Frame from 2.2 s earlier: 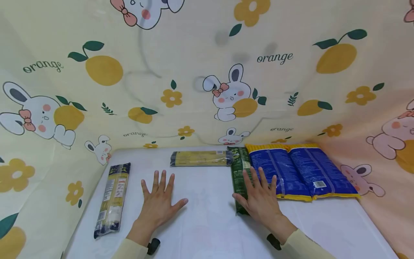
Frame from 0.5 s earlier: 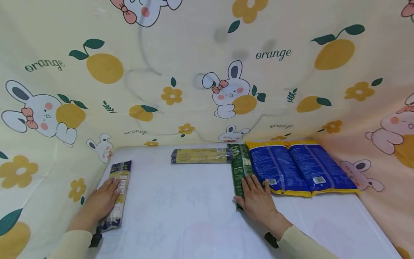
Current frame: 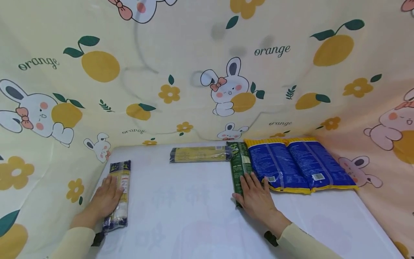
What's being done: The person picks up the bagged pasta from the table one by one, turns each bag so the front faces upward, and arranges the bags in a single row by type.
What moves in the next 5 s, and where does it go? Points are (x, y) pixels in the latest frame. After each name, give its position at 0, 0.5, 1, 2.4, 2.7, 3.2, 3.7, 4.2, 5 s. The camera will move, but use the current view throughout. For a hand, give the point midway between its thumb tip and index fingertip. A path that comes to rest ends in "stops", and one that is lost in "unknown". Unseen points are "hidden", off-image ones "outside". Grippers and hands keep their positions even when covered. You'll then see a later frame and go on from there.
spaghetti bag with navy ends and white back label: (118, 195) (139, 195) (161, 196) (203, 198) (203, 200) (203, 200) (204, 200) (205, 201) (204, 183)
left hand: (123, 182) (145, 182) (166, 183) (209, 185) (208, 188) (205, 174) (210, 164) (210, 163) (209, 145)
right hand: (241, 185) (227, 186) (208, 189) (216, 208) (215, 212) (216, 217) (218, 219) (219, 219) (217, 208)

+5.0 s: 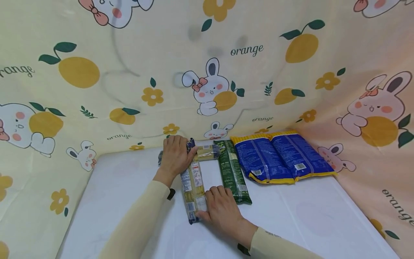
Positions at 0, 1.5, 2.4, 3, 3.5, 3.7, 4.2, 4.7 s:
spaghetti bag with navy ends and white back label: (191, 181) (199, 170) (193, 173) (192, 174) (191, 176) (191, 178) (188, 191) (188, 195)
left hand: (195, 144) (202, 137) (190, 140) (192, 140) (190, 145) (189, 148) (187, 157) (190, 160)
right hand: (207, 205) (211, 197) (212, 199) (205, 202) (204, 204) (203, 208) (199, 217) (200, 216)

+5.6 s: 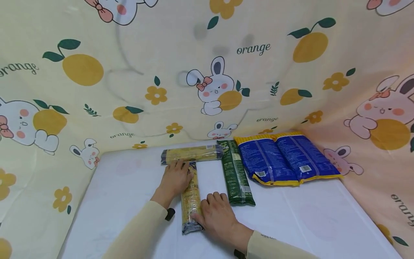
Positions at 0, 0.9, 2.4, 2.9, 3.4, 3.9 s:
spaghetti bag with navy ends and white back label: (191, 196) (190, 196) (152, 200) (129, 198) (116, 194) (116, 193)
left hand: (194, 168) (205, 189) (165, 194) (141, 193) (128, 188) (126, 188)
right hand: (204, 212) (217, 165) (215, 161) unknown

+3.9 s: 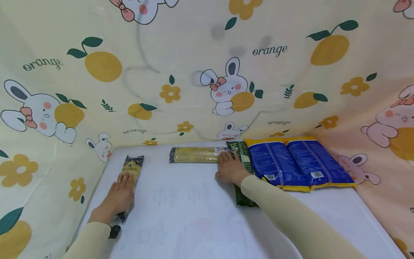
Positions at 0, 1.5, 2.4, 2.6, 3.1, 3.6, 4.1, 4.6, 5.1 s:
La Sicilia spaghetti bag: hidden (193, 177) (199, 188) (202, 191) (206, 196) (206, 196) (206, 195) (205, 192) (204, 176)
left hand: (137, 183) (192, 163) (207, 172) (211, 175) (217, 176) (211, 161) (213, 160) (211, 156) (207, 138)

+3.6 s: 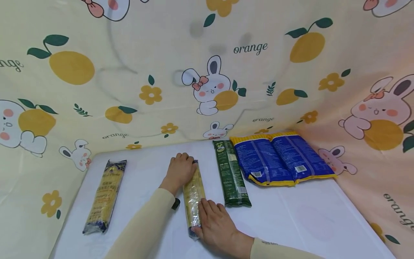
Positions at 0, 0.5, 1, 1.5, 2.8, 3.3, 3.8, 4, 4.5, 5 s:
La Sicilia spaghetti bag: (193, 198) (194, 197) (193, 194) (190, 178) (188, 177) (191, 171) (192, 171) (191, 171) (189, 172) (187, 172)
left hand: (198, 162) (200, 161) (197, 156) (192, 139) (189, 138) (189, 133) (191, 133) (190, 134) (187, 134) (186, 134)
right hand: (200, 214) (200, 214) (199, 213) (198, 198) (205, 202) (207, 193) (202, 195) (198, 198) stops

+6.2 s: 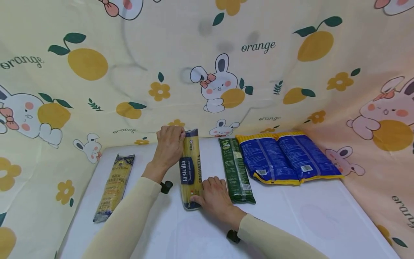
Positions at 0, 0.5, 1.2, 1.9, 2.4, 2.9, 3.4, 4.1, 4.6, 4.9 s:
La Sicilia spaghetti bag: (190, 170) (191, 168) (183, 171) (175, 175) (175, 180) stops
left hand: (188, 134) (184, 133) (175, 133) (167, 140) (169, 146) (171, 151) (173, 157) (189, 178) (196, 181) (190, 183)
right hand: (201, 195) (203, 194) (197, 193) (191, 192) (190, 194) (190, 197) (190, 193) (216, 177) (230, 172) (231, 173)

